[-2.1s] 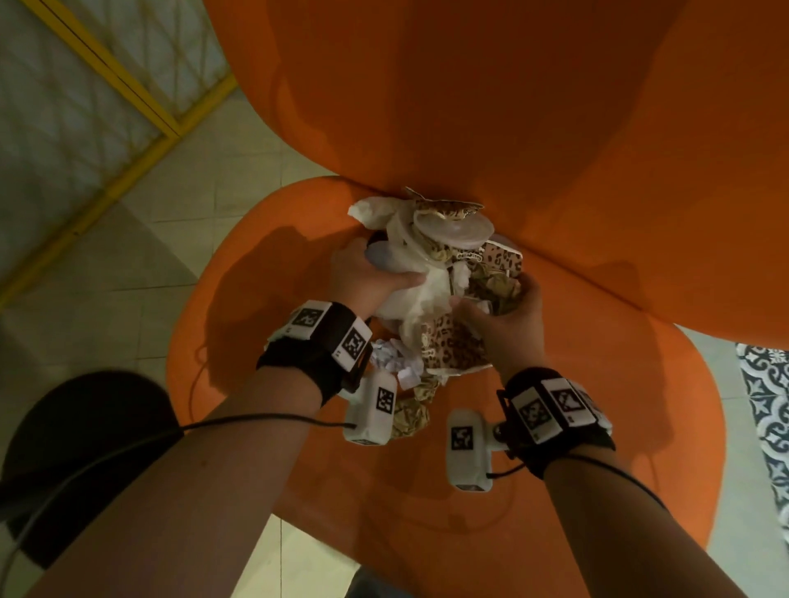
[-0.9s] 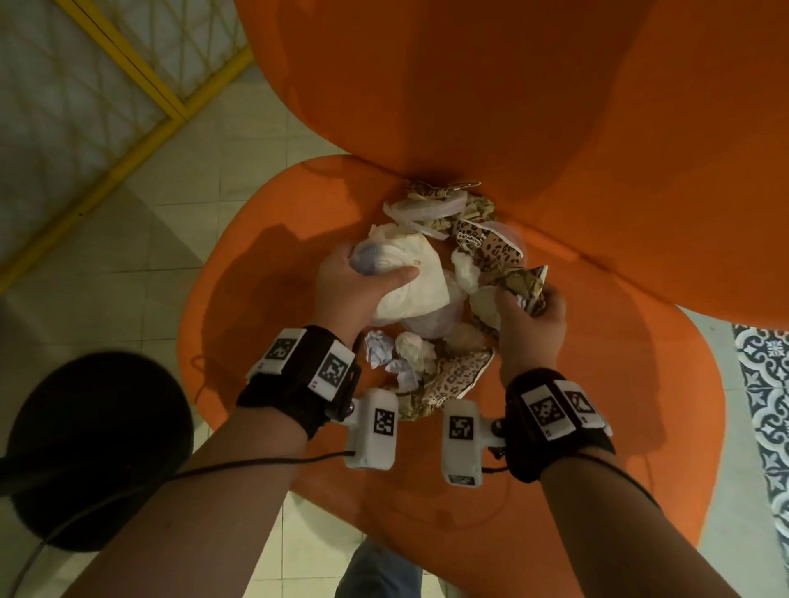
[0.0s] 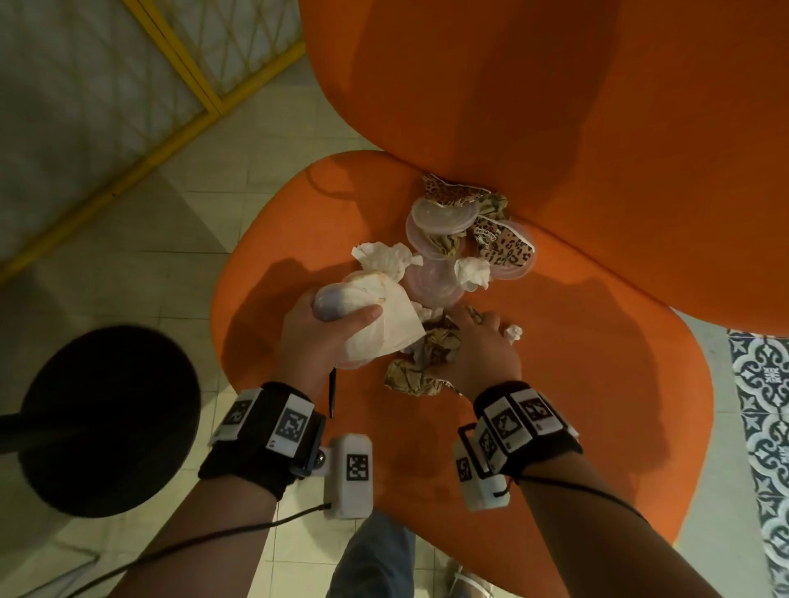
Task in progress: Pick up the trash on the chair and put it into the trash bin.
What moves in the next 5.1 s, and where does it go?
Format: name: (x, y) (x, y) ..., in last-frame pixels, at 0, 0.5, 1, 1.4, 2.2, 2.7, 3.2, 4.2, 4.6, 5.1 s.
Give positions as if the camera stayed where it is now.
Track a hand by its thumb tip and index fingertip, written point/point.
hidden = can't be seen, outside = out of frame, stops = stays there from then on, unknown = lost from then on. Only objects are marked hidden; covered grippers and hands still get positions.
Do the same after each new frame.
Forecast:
clear plastic lid with white napkin: (370, 316) (373, 341) (314, 523) outside outside outside outside hidden hidden hidden
crumpled brown paper with crushed cup: (450, 339) (494, 356) (412, 508) outside outside outside outside hidden hidden hidden
bunch of leopard-print cups, tissues and spoon: (408, 327) (408, 327) (408, 327) (408, 327) (408, 327) (408, 327) (408, 327) (408, 327) (424, 319) (428, 311)
crushed leopard-print cup with clear lids: (460, 350) (460, 350) (460, 350) (460, 350) (460, 350) (460, 350) (460, 350) (460, 350) (448, 348) (491, 330)
left hand: (390, 301)/(353, 284) (381, 343)/(355, 317) (310, 572)/(279, 543) outside outside outside outside (407, 436)/(376, 391) (423, 394)/(444, 306) (428, 325)/(427, 297)
right hand: (425, 371)/(451, 310) (474, 344)/(484, 330) (385, 500)/(387, 488) outside outside outside outside (450, 378)/(494, 322) (434, 361)/(452, 305) (471, 333)/(486, 302)

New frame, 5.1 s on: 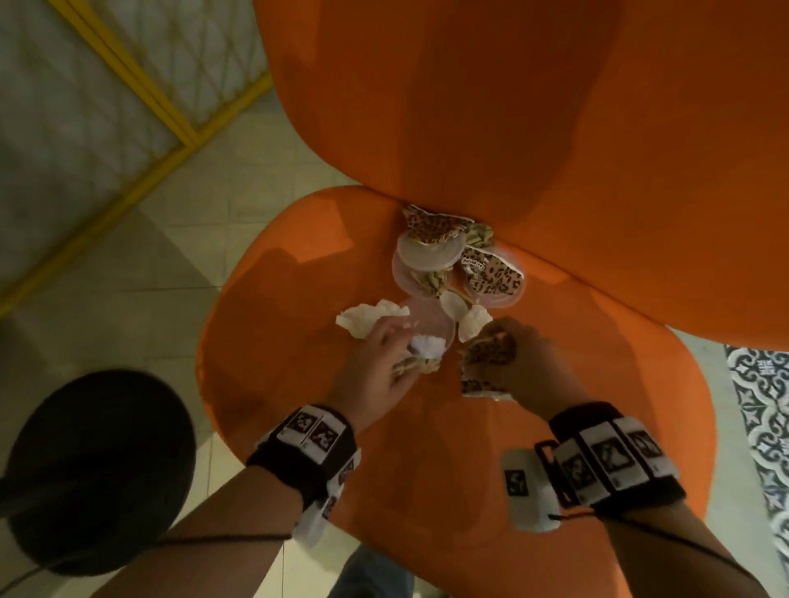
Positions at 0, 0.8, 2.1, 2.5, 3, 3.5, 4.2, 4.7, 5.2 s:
bunch of leopard-print cups, tissues and spoon: (422, 350) (452, 247) (370, 349) (375, 366) (373, 369) (357, 352) (375, 359) (373, 363) (442, 274)
crushed leopard-print cup with clear lids: (487, 365) (500, 299) (450, 263) (443, 263) (430, 277) (457, 289) (517, 333) (519, 334) (532, 303)
left hand: (422, 366)/(419, 337) (480, 257)/(415, 230) (378, 362)/(360, 312) (383, 376)/(356, 325) (382, 382)/(360, 340) (361, 362)/(356, 319) (370, 369)/(387, 326) (369, 376)/(385, 332) (447, 283)/(445, 237)
right hand: (466, 371)/(479, 336) (473, 278)/(505, 252) (445, 248)/(462, 231) (430, 264)/(447, 240) (415, 297)/(424, 246) (445, 308)/(446, 269) (507, 344)/(533, 294) (510, 344)/(545, 290) (520, 312)/(555, 273)

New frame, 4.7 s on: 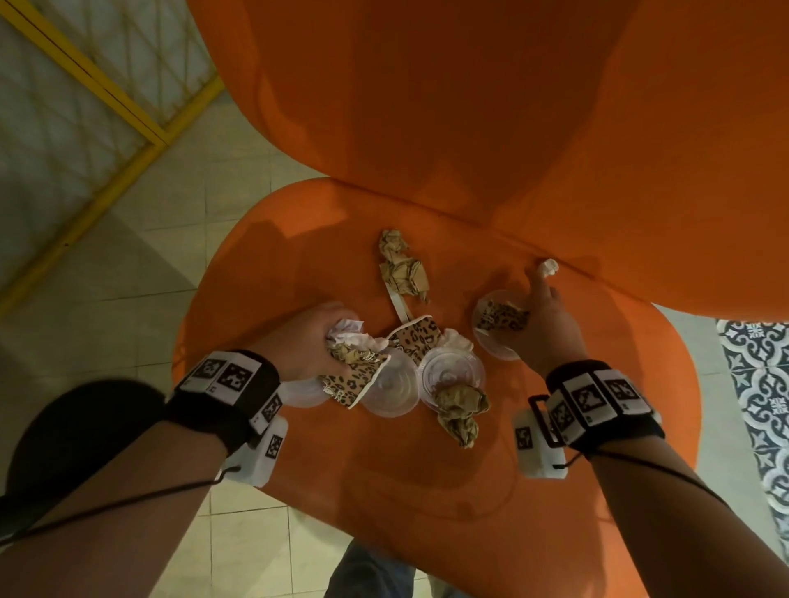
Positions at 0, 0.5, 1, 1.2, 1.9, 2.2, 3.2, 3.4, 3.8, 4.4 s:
bunch of leopard-print cups, tissues and spoon: (351, 364) (415, 266) (426, 281) (413, 254) (403, 397) (402, 392) (389, 349) (390, 347) (382, 350) (362, 358)
crushed leopard-print cup with clear lids: (501, 321) (513, 288) (515, 291) (513, 318) (455, 404) (460, 407) (492, 340) (484, 338) (465, 438) (430, 457)
left hand: (349, 375)/(363, 329) (421, 276)/(417, 228) (429, 291)/(429, 236) (420, 257)/(419, 227) (405, 419)/(407, 330) (399, 412)/(401, 354) (393, 337)/(405, 315) (382, 330)/(407, 311) (366, 331)/(401, 309) (344, 366)/(354, 344)
right hand: (492, 332)/(525, 274) (501, 298)/(535, 256) (506, 300)/(518, 262) (497, 331)/(503, 285) (443, 421)/(465, 358) (458, 421)/(465, 369) (482, 356)/(498, 291) (475, 354)/(491, 301) (457, 456)/(452, 392) (428, 469)/(416, 423)

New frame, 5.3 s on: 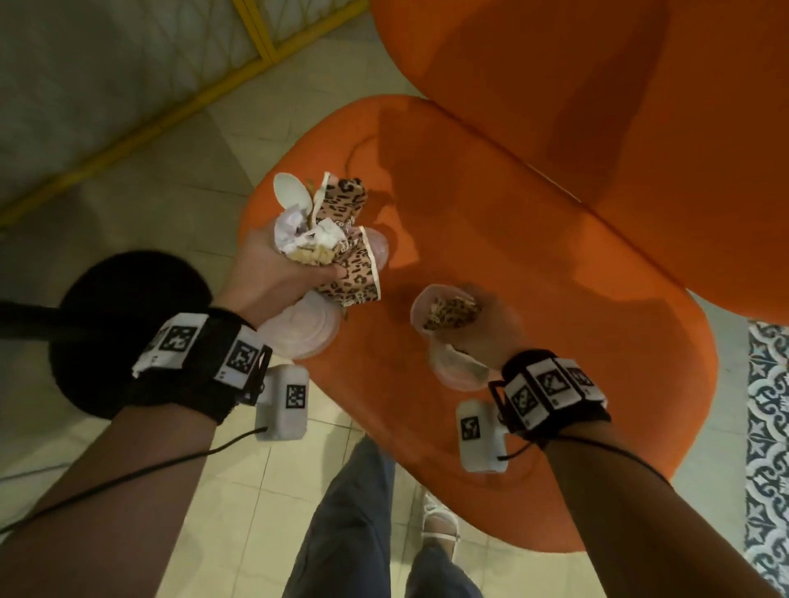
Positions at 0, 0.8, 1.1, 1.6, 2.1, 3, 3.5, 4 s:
bunch of leopard-print cups, tissues and spoon: (328, 247) outside outside outside outside outside outside outside
crushed leopard-print cup with clear lids: (449, 321) outside outside outside outside outside outside outside
left hand: (343, 271)/(330, 240) outside outside outside outside outside outside outside
right hand: (433, 333)/(441, 299) outside/(102, 566) outside outside outside outside outside outside

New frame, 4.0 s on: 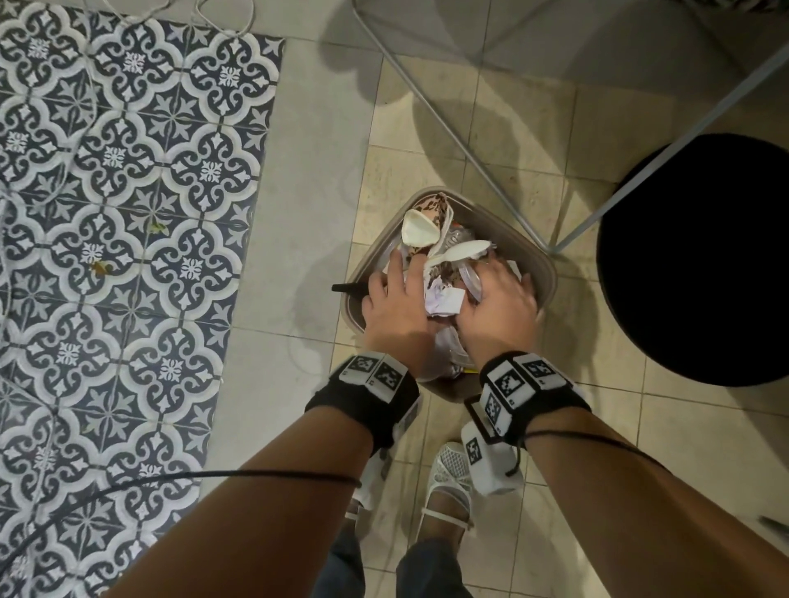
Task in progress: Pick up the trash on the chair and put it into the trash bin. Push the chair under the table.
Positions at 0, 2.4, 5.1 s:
bunch of leopard-print cups, tissues and spoon: (434, 274) (420, 287) (420, 287)
crushed leopard-print cup with clear lids: (471, 296) (492, 307) (492, 307)

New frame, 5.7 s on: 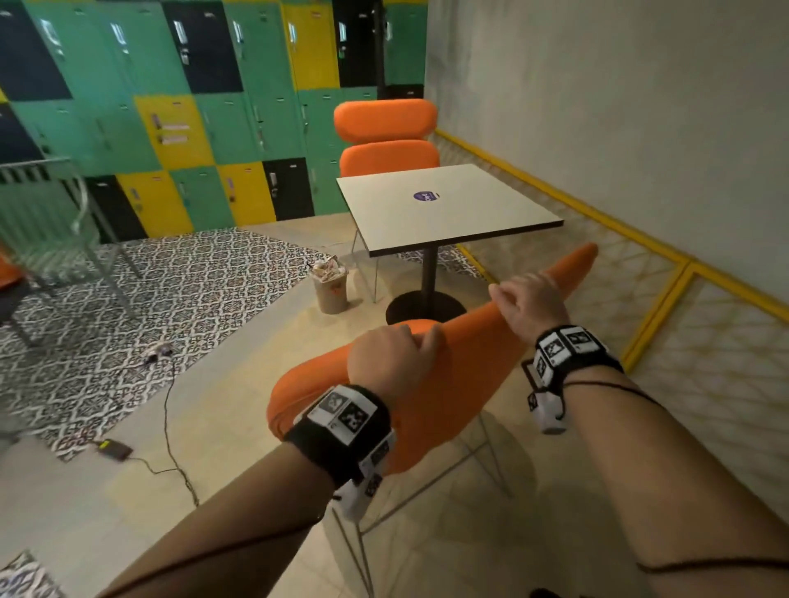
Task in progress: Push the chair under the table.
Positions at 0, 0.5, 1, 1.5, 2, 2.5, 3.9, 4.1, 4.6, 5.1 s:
orange padded chair: (425, 388) (443, 405) (467, 461) (438, 429) (451, 410) (449, 376) (483, 323) (479, 314) (471, 301) (475, 291)
left hand: (440, 326)/(412, 351) (412, 348)/(386, 389) (361, 393)/(330, 425) (337, 326)/(326, 346) (388, 307)/(382, 330) (410, 255)/(405, 274) (516, 203)/(511, 219) (501, 195)/(496, 209) (484, 183)/(483, 195) (498, 176)/(497, 187)
right hand: (491, 284)/(503, 306) (519, 324)/(522, 351) (514, 433)/(521, 443) (525, 379)/(536, 402) (575, 334)/(580, 362) (564, 273)/(572, 295) (608, 192)/(613, 207) (591, 185)/(595, 199) (569, 173)/(573, 184) (571, 160)/(576, 170)

